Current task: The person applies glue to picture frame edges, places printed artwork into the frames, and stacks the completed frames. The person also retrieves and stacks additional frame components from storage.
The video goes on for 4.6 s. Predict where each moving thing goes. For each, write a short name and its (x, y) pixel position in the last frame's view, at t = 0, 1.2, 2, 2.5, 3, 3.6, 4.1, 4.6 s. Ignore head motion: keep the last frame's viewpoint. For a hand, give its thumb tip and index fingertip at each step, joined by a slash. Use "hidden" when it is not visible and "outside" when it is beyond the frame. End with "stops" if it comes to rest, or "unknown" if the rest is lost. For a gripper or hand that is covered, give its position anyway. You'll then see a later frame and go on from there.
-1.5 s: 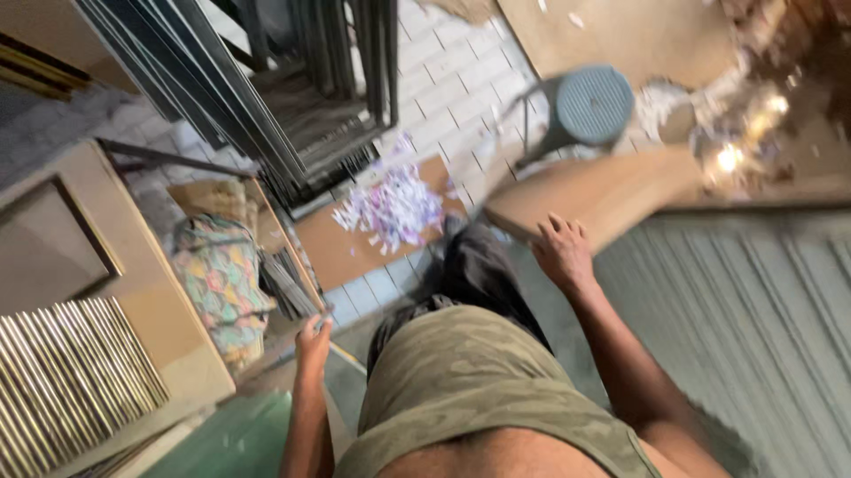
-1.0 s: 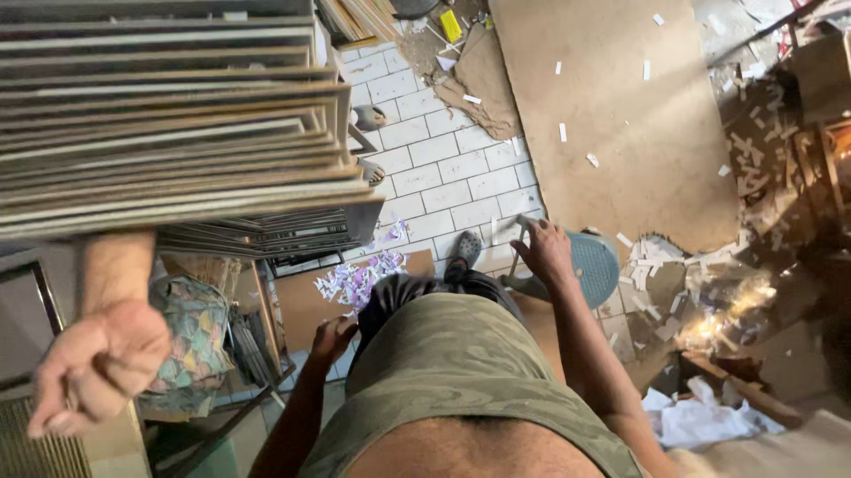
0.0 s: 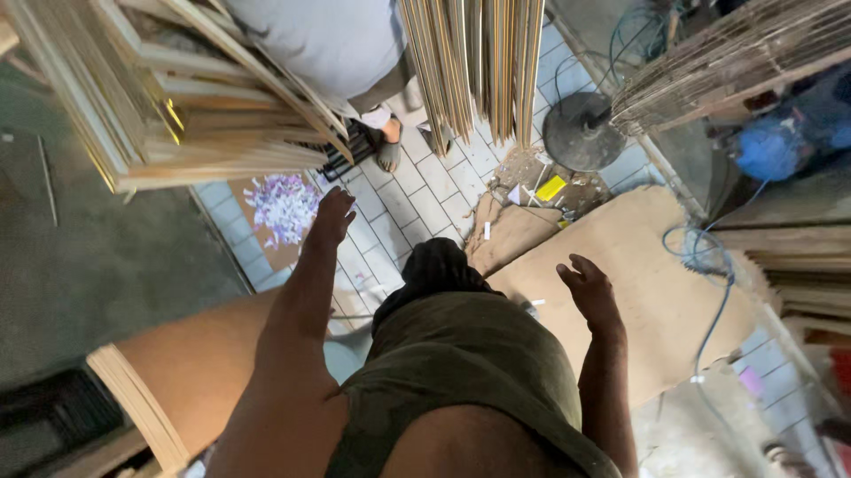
left hand: (357, 191)/(355, 182) (366, 446)/(369, 432) outside outside outside outside outside outside
right hand: (558, 268)/(571, 256) (527, 327)/(527, 303) (531, 367)/(516, 349) outside outside outside (553, 435)/(546, 408) (590, 344)/(585, 319)

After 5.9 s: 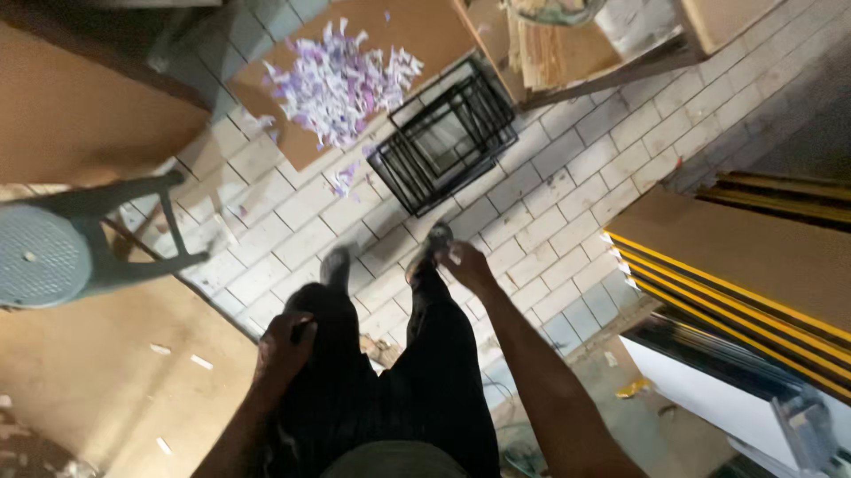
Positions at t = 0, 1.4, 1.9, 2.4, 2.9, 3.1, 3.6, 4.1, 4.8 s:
bunch of black picture frames: (441, 135) (413, 208) (267, 307) outside outside outside outside hidden hidden
single black picture frame: hidden hidden (207, 430) outside outside outside outside outside outside
left hand: (317, 326)/(308, 314) (417, 204)/(418, 209) (231, 402)/(244, 381) outside outside outside outside outside outside
right hand: (437, 258)/(449, 243) (417, 213)/(420, 213) (247, 437)/(265, 384) outside outside outside unknown

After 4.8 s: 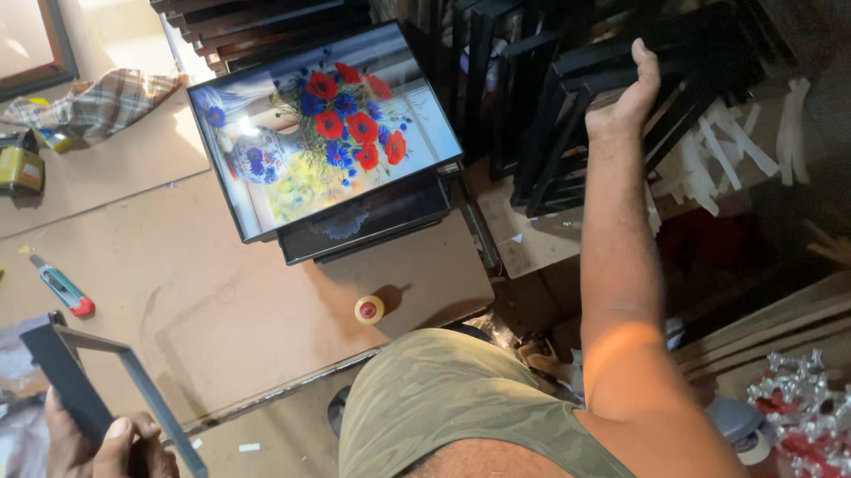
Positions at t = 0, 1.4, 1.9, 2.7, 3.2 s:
bunch of black picture frames: (625, 113) (535, 153) stops
single black picture frame: (113, 405) (201, 347) (201, 347) (201, 347) (209, 339)
framed red and blue flower picture: (323, 129) (348, 138) (336, 133) (358, 153) (358, 153)
left hand: (124, 423)/(75, 375) (254, 244)/(235, 220) (196, 215)/(226, 186) (233, 315)/(217, 305) (127, 364)/(99, 353)
right hand: (642, 47)/(626, 36) (479, 145)/(481, 143) (473, 135)/(462, 137) (471, 243)/(469, 241) (362, 314)/(381, 297)

